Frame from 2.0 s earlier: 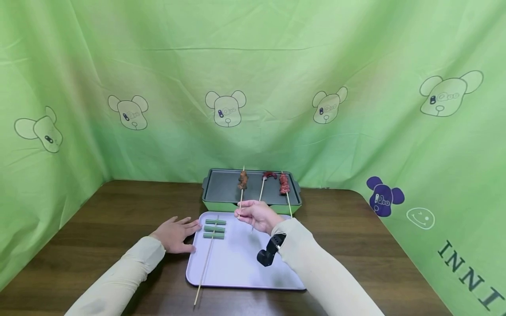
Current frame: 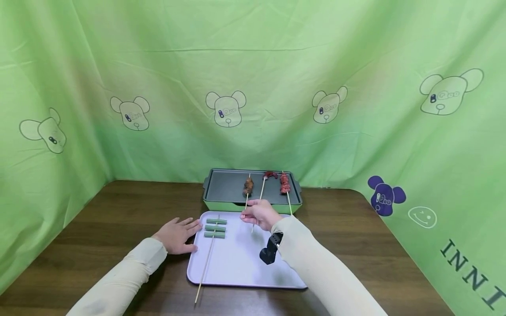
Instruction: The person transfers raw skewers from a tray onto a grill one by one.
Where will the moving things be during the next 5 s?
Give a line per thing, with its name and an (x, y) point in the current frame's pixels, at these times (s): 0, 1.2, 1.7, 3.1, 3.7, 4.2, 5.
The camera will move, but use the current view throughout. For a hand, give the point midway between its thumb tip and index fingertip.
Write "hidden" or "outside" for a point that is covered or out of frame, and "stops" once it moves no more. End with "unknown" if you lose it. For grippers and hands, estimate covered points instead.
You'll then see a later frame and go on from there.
right hand: (258, 208) (252, 224) (235, 255) (209, 295) (203, 285) (193, 291) (197, 281)

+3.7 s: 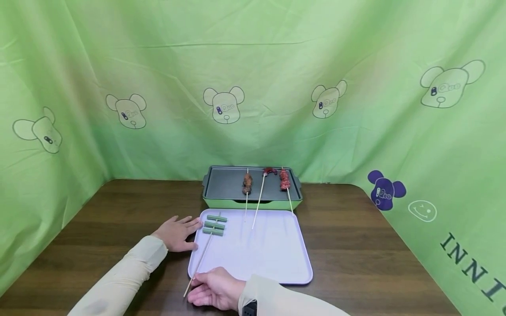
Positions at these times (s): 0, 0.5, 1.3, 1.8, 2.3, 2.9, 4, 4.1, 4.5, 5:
green vegetable skewer: (213, 230) (213, 229) (215, 228) (215, 222) (213, 218) (215, 191) (220, 167) (222, 165) (227, 169) (229, 176)
right hand: (204, 283) (195, 290) (198, 280) (206, 275) (207, 272) (213, 243) (229, 204) (230, 204) (233, 202) (236, 205)

